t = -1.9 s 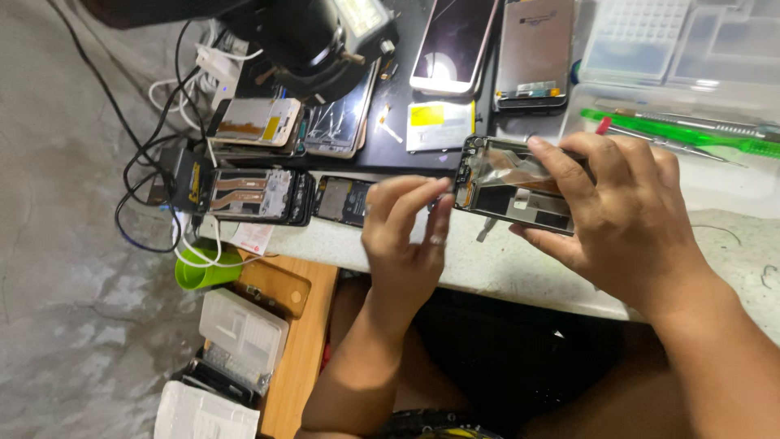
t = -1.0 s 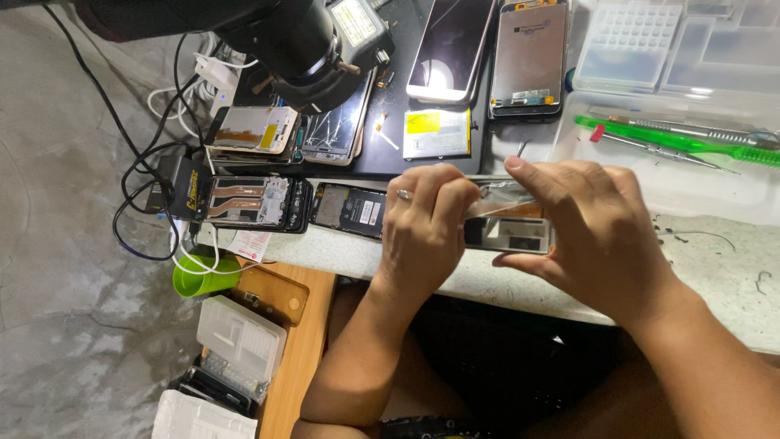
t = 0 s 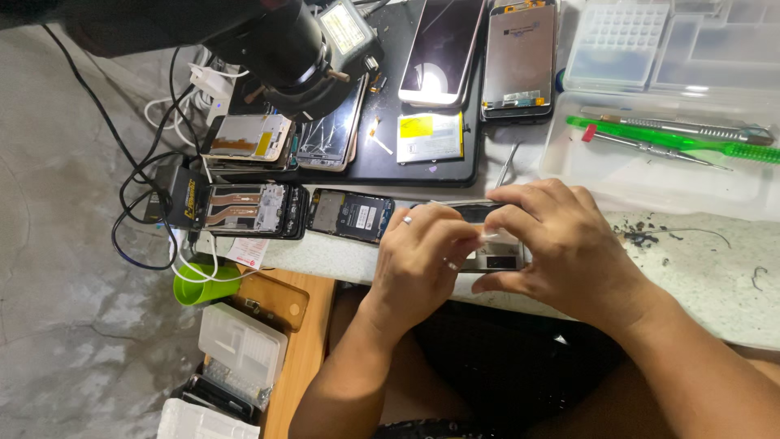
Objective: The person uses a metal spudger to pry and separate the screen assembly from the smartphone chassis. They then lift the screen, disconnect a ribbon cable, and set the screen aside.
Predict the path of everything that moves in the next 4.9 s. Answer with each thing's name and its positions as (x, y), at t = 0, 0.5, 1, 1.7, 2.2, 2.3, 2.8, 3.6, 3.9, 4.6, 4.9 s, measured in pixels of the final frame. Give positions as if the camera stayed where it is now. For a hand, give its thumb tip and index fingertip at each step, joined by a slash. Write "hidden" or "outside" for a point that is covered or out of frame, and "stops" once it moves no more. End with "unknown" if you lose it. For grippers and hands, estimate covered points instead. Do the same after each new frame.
smartphone chassis with copper ribbon cable: (487, 237) (484, 243) (483, 239) (468, 219) (476, 202) (475, 197) (477, 202) (525, 189) (514, 200) (500, 221) (509, 229)
small black speaker module: hidden hidden hidden hidden hidden hidden hidden (431, 230) (431, 228) (411, 201) (428, 194)
left hand: (470, 240)/(471, 231) (466, 232)/(458, 230) (479, 292)/(442, 209) (461, 266)/(433, 250) (463, 258)/(437, 241) (461, 249)/(439, 243) (461, 245)/(449, 238) (432, 233)/(419, 231) (453, 248)/(431, 231) (411, 223)/(425, 207) (452, 221)/(448, 202)
right hand: (479, 293)/(494, 228) (492, 245)/(490, 225) (501, 224)/(494, 224) (488, 277)/(480, 247) (492, 240)/(483, 235) (492, 241)/(488, 232) (500, 234)/(506, 204) (516, 238)/(537, 183) (504, 252)/(515, 189) (494, 266)/(496, 207) (489, 277)/(473, 190)

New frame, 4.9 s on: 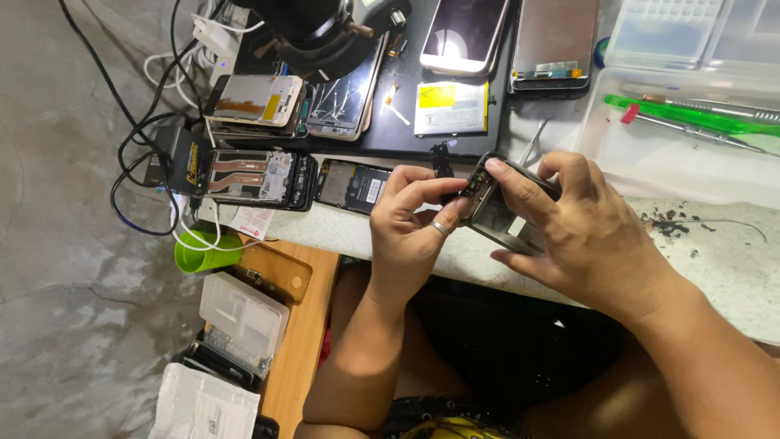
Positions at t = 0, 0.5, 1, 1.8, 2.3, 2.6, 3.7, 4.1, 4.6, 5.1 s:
smartphone chassis with copper ribbon cable: (526, 212) (519, 214) (526, 205) (508, 226) (513, 222) (514, 220) (546, 249) (514, 243) (521, 243) (521, 255)
small black speaker module: (444, 171) (439, 173) (441, 189) (458, 208) (464, 204) (463, 202) (511, 203) (513, 189) (526, 186) (528, 203)
left hand: (467, 201)/(464, 181) (443, 196)/(451, 179) (433, 199)/(433, 179) (447, 216)/(451, 198) (450, 217)/(458, 195) (452, 214)/(461, 191) (492, 232)/(487, 202) (485, 199)/(484, 172) (498, 195)/(494, 173) (504, 211)/(499, 190)
right hand: (501, 260)/(493, 169) (504, 264)/(498, 175) (520, 249)/(515, 174) (500, 269)/(484, 198) (503, 264)/(489, 193) (501, 261)/(478, 186) (528, 214)/(518, 197) (529, 207)/(522, 185) (534, 207)/(538, 175) (535, 221)/(538, 199)

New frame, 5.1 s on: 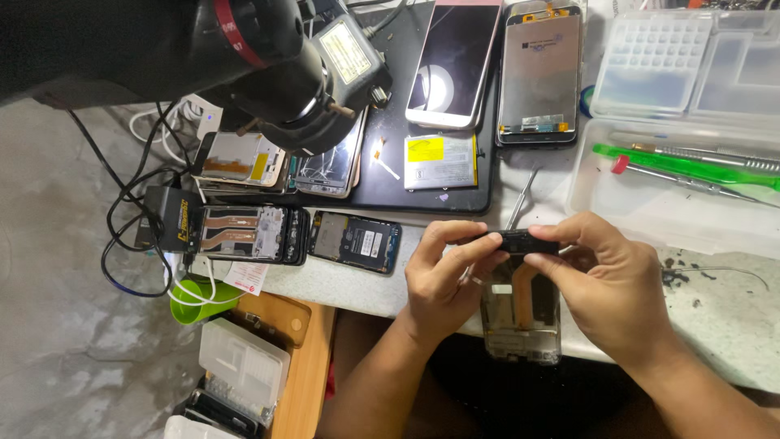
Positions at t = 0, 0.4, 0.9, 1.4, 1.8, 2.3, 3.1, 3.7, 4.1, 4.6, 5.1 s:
smartphone chassis with copper ribbon cable: (522, 296) (521, 297) (513, 298) (511, 314) (513, 319) (517, 321) (531, 317) (521, 285) (527, 278) stops
small black speaker module: (524, 243) (513, 251) (519, 275) (471, 363) (482, 384) (492, 380) (517, 365) (497, 271) (483, 206) (516, 220) (518, 219)
left hand: (501, 251)/(494, 235) (500, 263)/(507, 237) (491, 272)/(501, 249) (488, 315)/(468, 306) (484, 326)/(472, 327) (487, 316)/(477, 325) (505, 313)/(500, 319) (480, 233)/(487, 219) (473, 224)/(464, 207) (489, 225)/(498, 214) (494, 226)/(499, 212)
right hand: (533, 259)/(534, 237) (543, 261)/(533, 258) (533, 257)/(533, 225) (540, 308)/(553, 273) (536, 318)/(551, 290) (530, 318)/(519, 296) (528, 326)/(520, 297) (535, 239)/(525, 219) (531, 229)/(520, 200) (525, 232)/(515, 206) (529, 226)/(515, 203)

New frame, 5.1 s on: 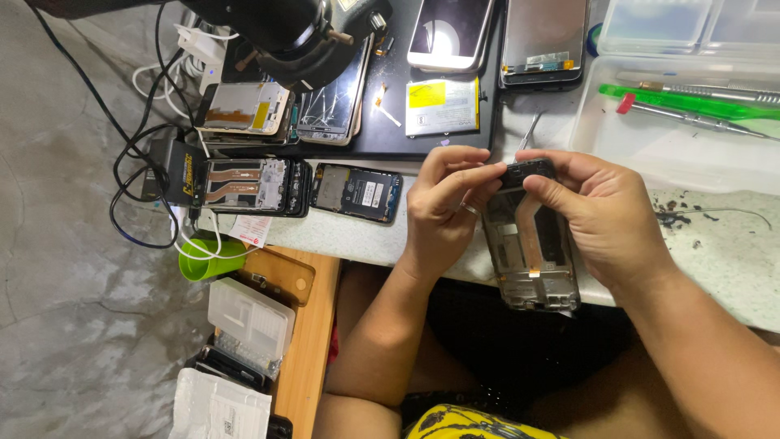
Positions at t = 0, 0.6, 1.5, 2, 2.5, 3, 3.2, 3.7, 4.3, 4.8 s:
smartphone chassis with copper ribbon cable: (530, 237) (524, 242) (493, 252) (490, 246) (502, 257) (445, 212) (358, 184) (356, 185) (357, 188) (364, 191)
small black speaker module: (522, 173) (517, 187) (507, 191) (503, 188) (511, 202) hidden hidden hidden hidden hidden
left hand: (497, 181)/(502, 164) (494, 192)/(498, 191) (482, 189)/(469, 207) (481, 186)/(470, 204) (497, 197)/(494, 206) (408, 222)/(418, 211) (346, 207)/(352, 178) (371, 213)/(373, 184) (367, 228)/(377, 211) (358, 230)/(363, 214)
right hand: (532, 181)/(519, 158) (534, 188)/(517, 171) (528, 198)/(511, 191) (517, 205)/(505, 185) (519, 212)/(509, 201) (592, 183)/(587, 149) (660, 135)/(648, 163) (487, 240)/(482, 211) (491, 225)/(487, 219) (434, 340)/(422, 323)

